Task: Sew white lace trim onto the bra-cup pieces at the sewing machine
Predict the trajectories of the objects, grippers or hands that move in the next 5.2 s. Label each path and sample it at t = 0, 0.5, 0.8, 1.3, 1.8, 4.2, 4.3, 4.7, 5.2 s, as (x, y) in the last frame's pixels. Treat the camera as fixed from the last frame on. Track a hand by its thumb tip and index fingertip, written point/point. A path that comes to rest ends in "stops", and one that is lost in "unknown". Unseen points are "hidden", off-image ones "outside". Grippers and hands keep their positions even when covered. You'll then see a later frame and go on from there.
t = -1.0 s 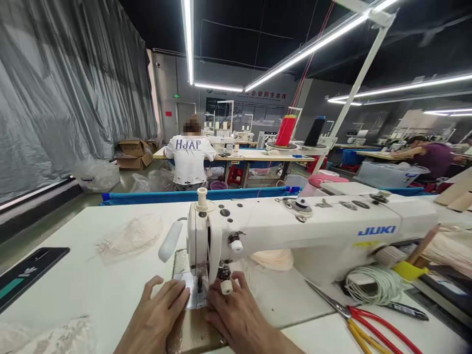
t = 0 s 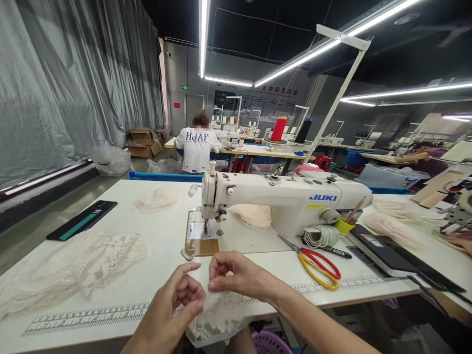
white lace bra-cup piece: (215, 313) outside outside outside outside outside outside outside outside
left hand: (204, 294)/(202, 271) outside outside outside outside outside outside outside outside
right hand: (204, 288)/(212, 283) outside outside outside outside unknown

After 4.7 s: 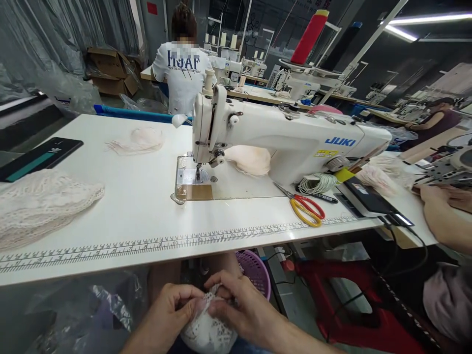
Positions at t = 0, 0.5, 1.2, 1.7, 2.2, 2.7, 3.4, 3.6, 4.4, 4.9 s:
white lace bra-cup piece: (208, 326) (207, 329) (196, 316) (197, 330) (195, 333) (195, 334) (195, 330) (202, 323) (202, 325) (200, 333)
left hand: (212, 298)/(209, 317) (211, 305)/(203, 323) (203, 324)/(198, 322) (198, 335)/(192, 334) (195, 335)/(194, 338) (192, 331)/(192, 345) (184, 340)/(193, 343) (193, 348)/(199, 339) (203, 333)/(197, 340) (202, 341)/(193, 346)
right hand: (211, 307)/(206, 291) (210, 308)/(208, 299) (208, 321)/(212, 310) (209, 324)/(209, 317) (213, 336)/(207, 319) (218, 318)/(220, 313) (215, 313)/(218, 312) (211, 320)/(212, 316) (211, 333)/(211, 319) (207, 341)/(205, 326)

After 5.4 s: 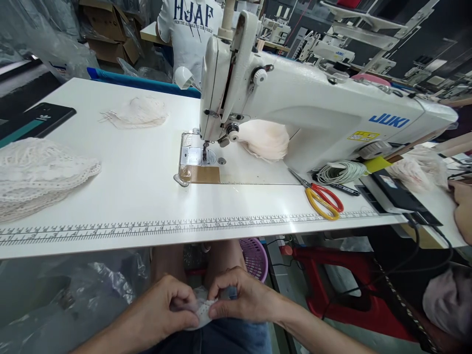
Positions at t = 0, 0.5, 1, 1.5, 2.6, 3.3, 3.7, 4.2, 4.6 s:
white lace bra-cup piece: (198, 311) (197, 310) (198, 313) (196, 330) (201, 317) (207, 317) (208, 314) (200, 312) (197, 314)
left hand: (197, 319)/(187, 328) (198, 316)/(186, 321) (200, 316)/(189, 321) (193, 332)/(199, 339) (183, 335)/(192, 332) (198, 338)/(195, 339) (204, 336)/(190, 334) (196, 323)/(187, 332) (190, 330)/(186, 333)
right hand: (205, 320)/(205, 310) (205, 320)/(205, 307) (203, 310)/(208, 309) (211, 329)/(212, 320) (223, 292)/(231, 291) (214, 308)/(221, 305) (206, 313)/(214, 309) (207, 326)/(209, 311) (203, 325)/(207, 314)

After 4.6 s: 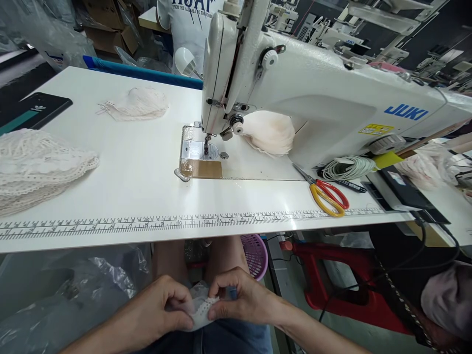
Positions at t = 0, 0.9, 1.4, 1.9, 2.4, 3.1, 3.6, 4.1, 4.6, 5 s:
white lace bra-cup piece: (198, 309) (197, 320) (200, 317) (205, 311) (208, 314) (220, 316) (224, 319) (228, 316) (224, 319) (228, 316)
left hand: (191, 325)/(188, 327) (211, 318)/(191, 321) (211, 322)/(200, 309) (215, 314)/(200, 309) (229, 315)/(212, 313) (238, 312)/(219, 311) (240, 310)/(222, 304) (243, 311)/(227, 306) (232, 316)/(218, 312) (250, 309)/(226, 313)
right hand: (205, 321)/(209, 309) (204, 318)/(210, 312) (205, 314)/(213, 315) (217, 313)/(216, 310) (220, 315)/(223, 308) (230, 307)/(234, 313) (235, 314)/(239, 313) (237, 309)/(244, 311) (235, 307)/(235, 312) (236, 314)/(238, 310)

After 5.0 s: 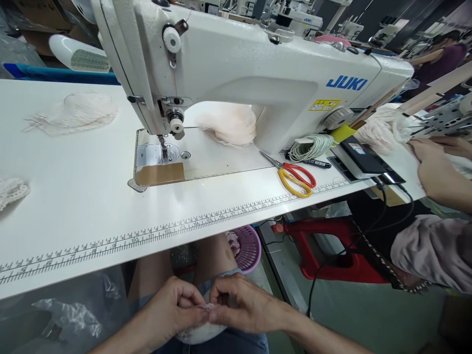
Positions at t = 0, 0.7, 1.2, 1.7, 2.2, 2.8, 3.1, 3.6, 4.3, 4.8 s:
white lace bra-cup piece: (201, 325) (207, 328) (209, 329) (204, 322) (202, 328) (202, 321) (203, 323) (212, 329) (202, 306) (190, 322)
scissors with red and yellow handles: (288, 173) (288, 173) (288, 173) (288, 173) (288, 173) (288, 173) (288, 173) (288, 173) (286, 177) (250, 310)
left hand: (220, 313)/(202, 320) (224, 310)/(211, 317) (215, 326)/(208, 328) (210, 325)/(211, 317) (199, 340)/(201, 328) (215, 322)/(198, 324) (221, 318)/(206, 322) (217, 328)/(205, 333) (213, 293)/(202, 300) (200, 317)/(196, 318)
right hand: (208, 320)/(213, 314) (215, 325)/(222, 317) (212, 324)/(224, 321) (212, 337)/(217, 316) (200, 334)/(213, 322) (206, 323)/(215, 318) (210, 315)/(217, 315) (216, 335)/(220, 325) (294, 184)/(292, 177) (248, 342)/(241, 294)

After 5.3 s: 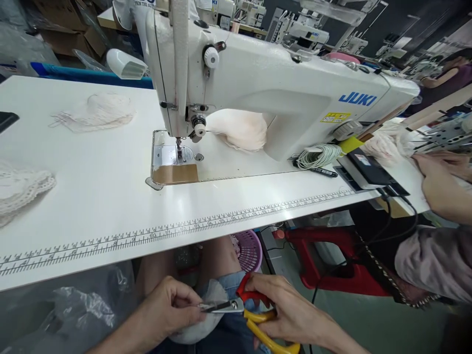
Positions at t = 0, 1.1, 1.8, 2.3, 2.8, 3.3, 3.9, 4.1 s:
right hand: (252, 336)/(244, 299) (253, 329)/(246, 304) (247, 336)/(250, 311) (241, 338)/(248, 310) (247, 345)/(248, 305) (251, 347)/(252, 308) (250, 347)/(251, 307) (251, 342)/(252, 307)

